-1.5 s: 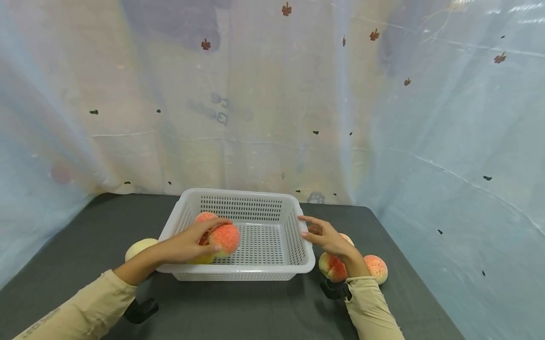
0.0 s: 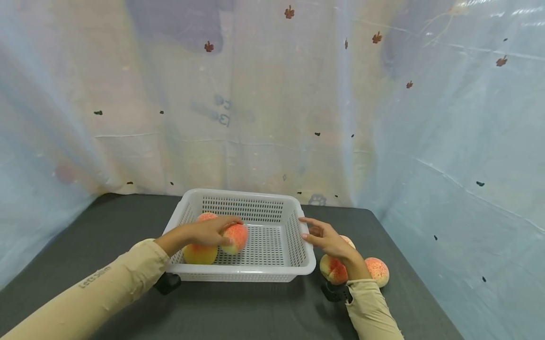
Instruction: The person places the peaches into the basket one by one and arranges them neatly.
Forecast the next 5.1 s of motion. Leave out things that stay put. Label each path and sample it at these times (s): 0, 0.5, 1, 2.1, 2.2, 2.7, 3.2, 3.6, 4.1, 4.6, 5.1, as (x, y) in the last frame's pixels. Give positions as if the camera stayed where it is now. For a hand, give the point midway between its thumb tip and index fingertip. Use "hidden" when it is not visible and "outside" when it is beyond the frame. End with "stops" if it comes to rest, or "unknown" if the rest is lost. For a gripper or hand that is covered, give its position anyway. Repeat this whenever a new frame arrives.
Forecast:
cream peach with pink blush: (144, 256) (144, 256) (144, 256) (144, 256) (144, 256) (144, 256) (144, 256) (144, 256) (144, 256) (144, 254) (140, 245)
left hand: (235, 235) (233, 240) (227, 231) (191, 214) (188, 213) (164, 213) (150, 221) (143, 228) (140, 248) (143, 249) (137, 239)

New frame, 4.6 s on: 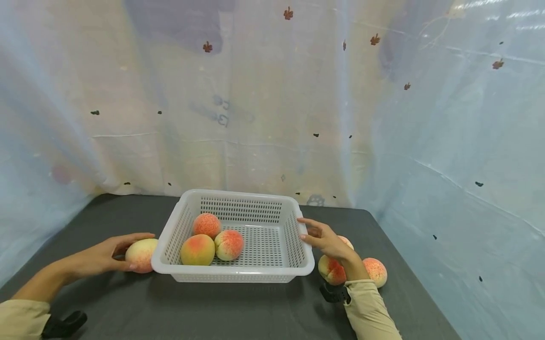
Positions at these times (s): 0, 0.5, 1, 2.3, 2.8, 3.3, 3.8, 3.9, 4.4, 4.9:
cream peach with pink blush: (142, 256) (138, 246) (134, 230) (143, 205) (162, 193) (183, 189) (201, 189) (205, 189) (217, 195) (225, 204)
left hand: (141, 250) (135, 241) (129, 227) (138, 202) (156, 190) (179, 186) (198, 186) (202, 186) (213, 193) (223, 202)

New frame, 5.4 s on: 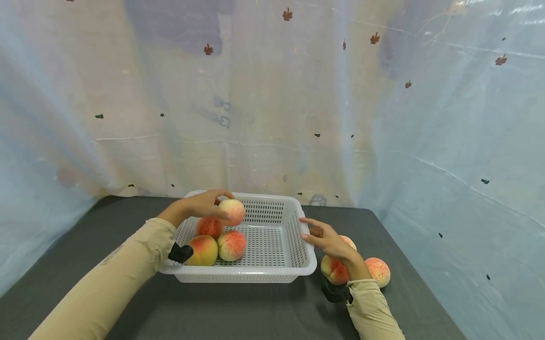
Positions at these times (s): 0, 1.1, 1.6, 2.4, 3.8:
cream peach with pink blush: (231, 212) (235, 216) (234, 218) (235, 225) (235, 225)
left hand: (229, 210) (234, 213) (233, 215) (225, 212) (212, 197)

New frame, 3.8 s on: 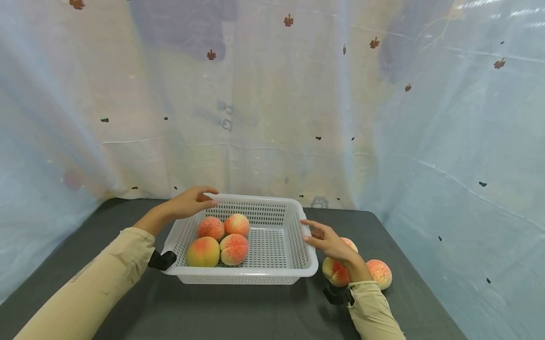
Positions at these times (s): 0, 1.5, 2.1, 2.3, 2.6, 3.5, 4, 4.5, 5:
left hand: (215, 199) (181, 193) (177, 208) (177, 213) (177, 215) (179, 221) stops
right hand: (299, 230) (299, 230) (299, 230) (298, 230) (299, 230) (299, 229) (304, 228) (326, 233) (360, 246)

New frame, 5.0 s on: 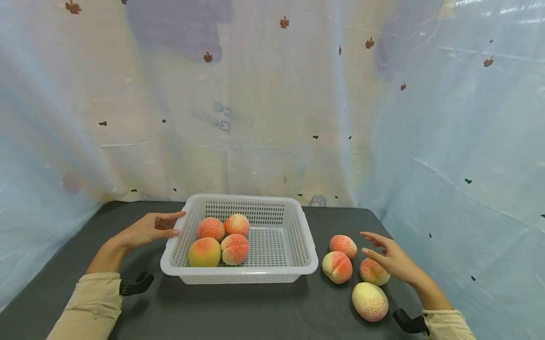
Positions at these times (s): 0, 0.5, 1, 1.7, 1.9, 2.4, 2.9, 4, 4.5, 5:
orange-pink speckled peach: (375, 271) (375, 271) (374, 268) (375, 268) (374, 268) (378, 255) (358, 238) (321, 224) (305, 225) (291, 232)
right hand: (358, 243) (371, 260) (372, 264) (374, 262) (373, 262) (376, 249) (359, 234) (322, 220) (303, 222) (289, 229)

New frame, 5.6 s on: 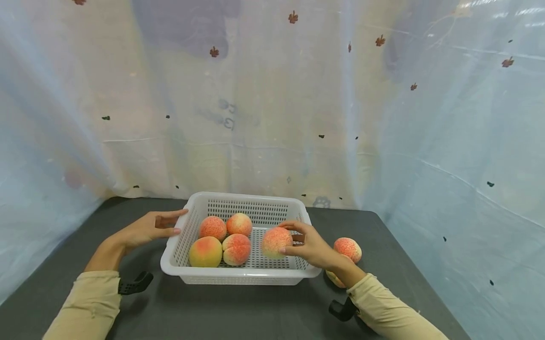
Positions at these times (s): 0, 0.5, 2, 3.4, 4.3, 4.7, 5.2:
orange-pink speckled peach: (277, 243) (267, 253) (260, 261) stops
right hand: (274, 240) (263, 250) (256, 257) (328, 219) (343, 225) (344, 229) (345, 243)

